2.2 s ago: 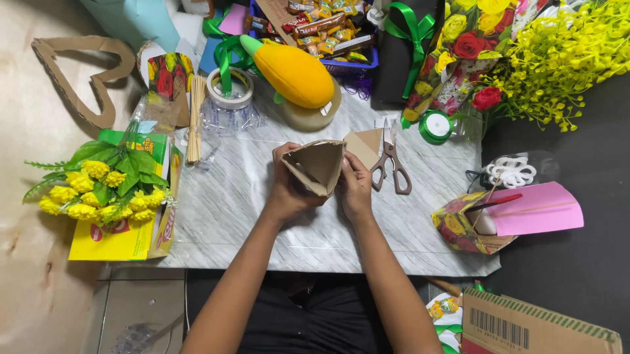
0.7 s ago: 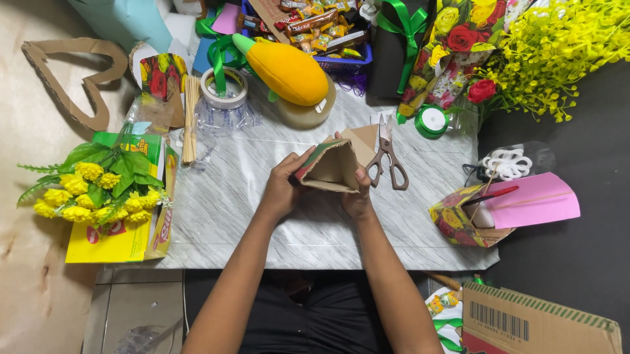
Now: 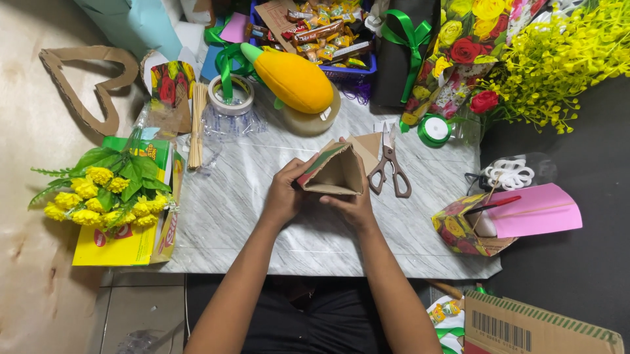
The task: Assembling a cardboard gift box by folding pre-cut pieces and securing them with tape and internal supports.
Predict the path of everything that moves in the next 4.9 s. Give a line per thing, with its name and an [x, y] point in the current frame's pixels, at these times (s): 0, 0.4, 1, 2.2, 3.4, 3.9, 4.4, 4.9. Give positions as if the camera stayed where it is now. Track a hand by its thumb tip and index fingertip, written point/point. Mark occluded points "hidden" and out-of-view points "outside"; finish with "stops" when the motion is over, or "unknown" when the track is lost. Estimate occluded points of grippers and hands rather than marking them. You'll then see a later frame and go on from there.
left hand: [322, 187]/[317, 155] [323, 187]/[320, 150] [322, 189]/[321, 151] [312, 178]/[318, 151] [315, 183]/[318, 147] stops
right hand: [314, 201]/[344, 142] [314, 193]/[345, 144] [317, 184]/[323, 177] [325, 184]/[345, 150] [326, 180]/[335, 162] [327, 178]/[333, 163] [324, 182]/[335, 156] [327, 182]/[339, 157]

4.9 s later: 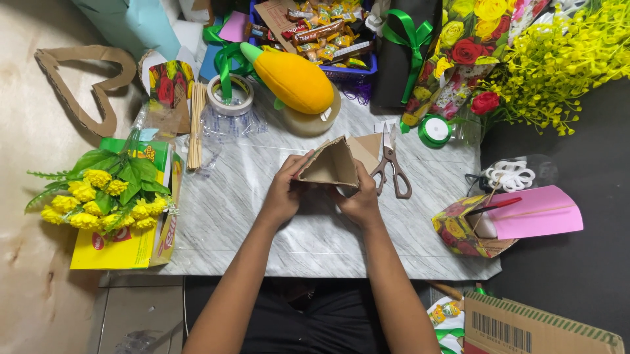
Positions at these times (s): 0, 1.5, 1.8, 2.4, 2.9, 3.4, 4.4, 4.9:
folded triangular cardboard box: [329, 165] [335, 167] [333, 171] [335, 173] [335, 172] [338, 172] [332, 170] [303, 146]
left hand: [317, 186]/[314, 152] [320, 185]/[320, 152] [318, 182]/[324, 151] [313, 179]/[322, 153] [317, 183]/[319, 153] [315, 184]/[325, 161] [291, 174]/[315, 156] [290, 168]/[295, 162]
right hand: [327, 184]/[340, 158] [320, 185]/[338, 147] [318, 186]/[346, 145] [324, 184]/[349, 143] [322, 188]/[343, 143] [320, 191]/[346, 144] stops

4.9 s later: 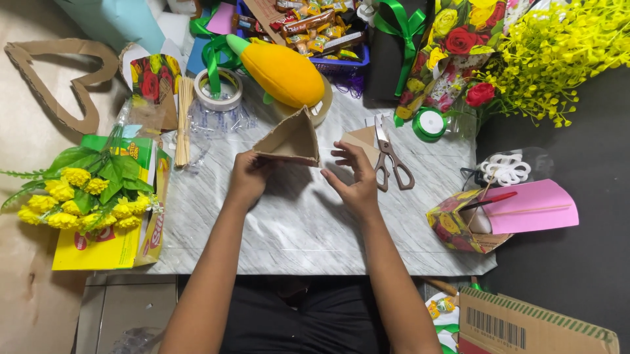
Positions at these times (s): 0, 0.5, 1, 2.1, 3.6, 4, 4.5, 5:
folded triangular cardboard box: [292, 142] [303, 149] [312, 152] [316, 153] [306, 156] [306, 155] [301, 155] [307, 156]
left hand: [280, 164]/[285, 158] [289, 159]/[294, 147] [288, 166]/[294, 148] [308, 160]/[307, 128] [299, 171]/[296, 127] [302, 171]/[296, 128] [294, 167]/[292, 130] [318, 182]/[298, 129]
right hand: [320, 172]/[338, 142] [317, 169]/[321, 164] [311, 167]/[316, 168] [320, 166]/[326, 160] [333, 170]/[326, 135] [337, 170]/[328, 137] [330, 169]/[322, 135] [339, 165]/[327, 135]

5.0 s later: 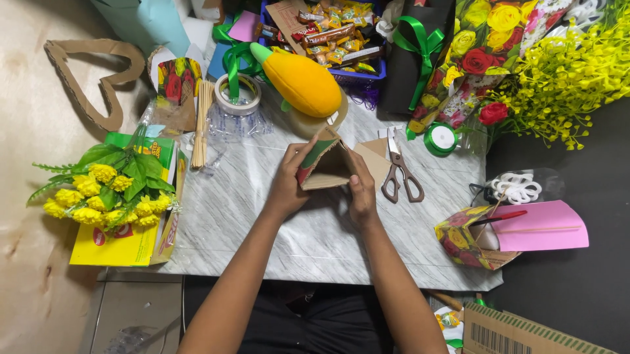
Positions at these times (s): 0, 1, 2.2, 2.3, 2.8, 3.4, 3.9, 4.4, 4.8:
folded triangular cardboard box: [324, 164] [328, 160] [330, 160] [331, 159] [339, 160] [331, 158] [327, 162] [327, 163] [335, 157]
left hand: [332, 191]/[316, 138] [326, 180]/[317, 139] [328, 180]/[319, 145] [328, 179]/[318, 145] [327, 176]/[319, 142] [326, 176]/[322, 143] stops
right hand: [355, 175]/[344, 145] [345, 172]/[340, 160] [337, 178]/[337, 132] [335, 175]/[338, 130] [342, 167]/[349, 125] [330, 173]/[340, 139] [328, 183]/[330, 142] [334, 186]/[331, 142] [340, 181]/[354, 111]

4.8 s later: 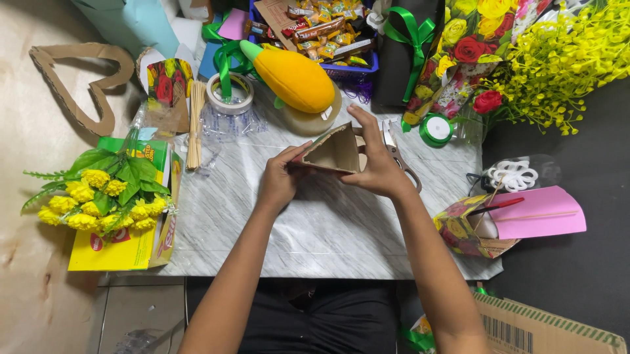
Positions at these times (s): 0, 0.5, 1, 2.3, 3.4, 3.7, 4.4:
folded triangular cardboard box: [330, 152] [333, 160] [332, 161] stops
left hand: [318, 173]/[314, 143] [319, 176]/[319, 147] [318, 178]/[320, 151] [331, 194]/[320, 145] [300, 168]/[313, 138] [318, 172]/[309, 143] [320, 176]/[305, 150]
right hand: [336, 175]/[347, 105] [327, 184]/[342, 128] [327, 186]/[342, 131] [321, 184]/[348, 142] [319, 186]/[345, 141] stops

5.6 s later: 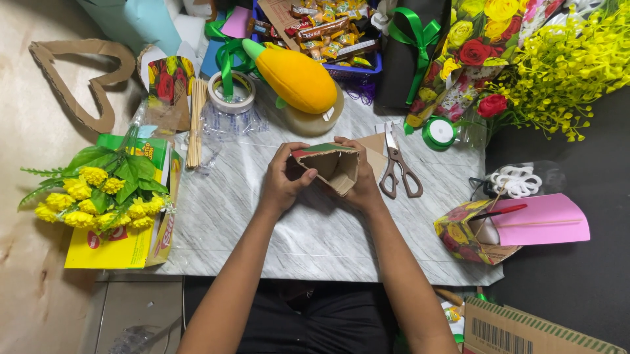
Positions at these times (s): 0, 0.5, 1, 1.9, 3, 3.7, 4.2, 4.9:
folded triangular cardboard box: [329, 166] [321, 157] [313, 153] [328, 165] [316, 157] [321, 163] stops
left hand: [319, 173]/[307, 148] [308, 161]/[299, 142] [300, 158]/[297, 140] [314, 172]/[303, 140] [312, 163]/[297, 140] [317, 173]/[296, 144] [305, 162]/[305, 130] [301, 153]/[311, 141]
right hand: [317, 186]/[343, 144] [307, 181]/[322, 150] [308, 183]/[338, 131] [314, 185]/[344, 141] [314, 184]/[353, 133] [310, 187]/[351, 133] [310, 186]/[347, 141] [316, 184]/[348, 141]

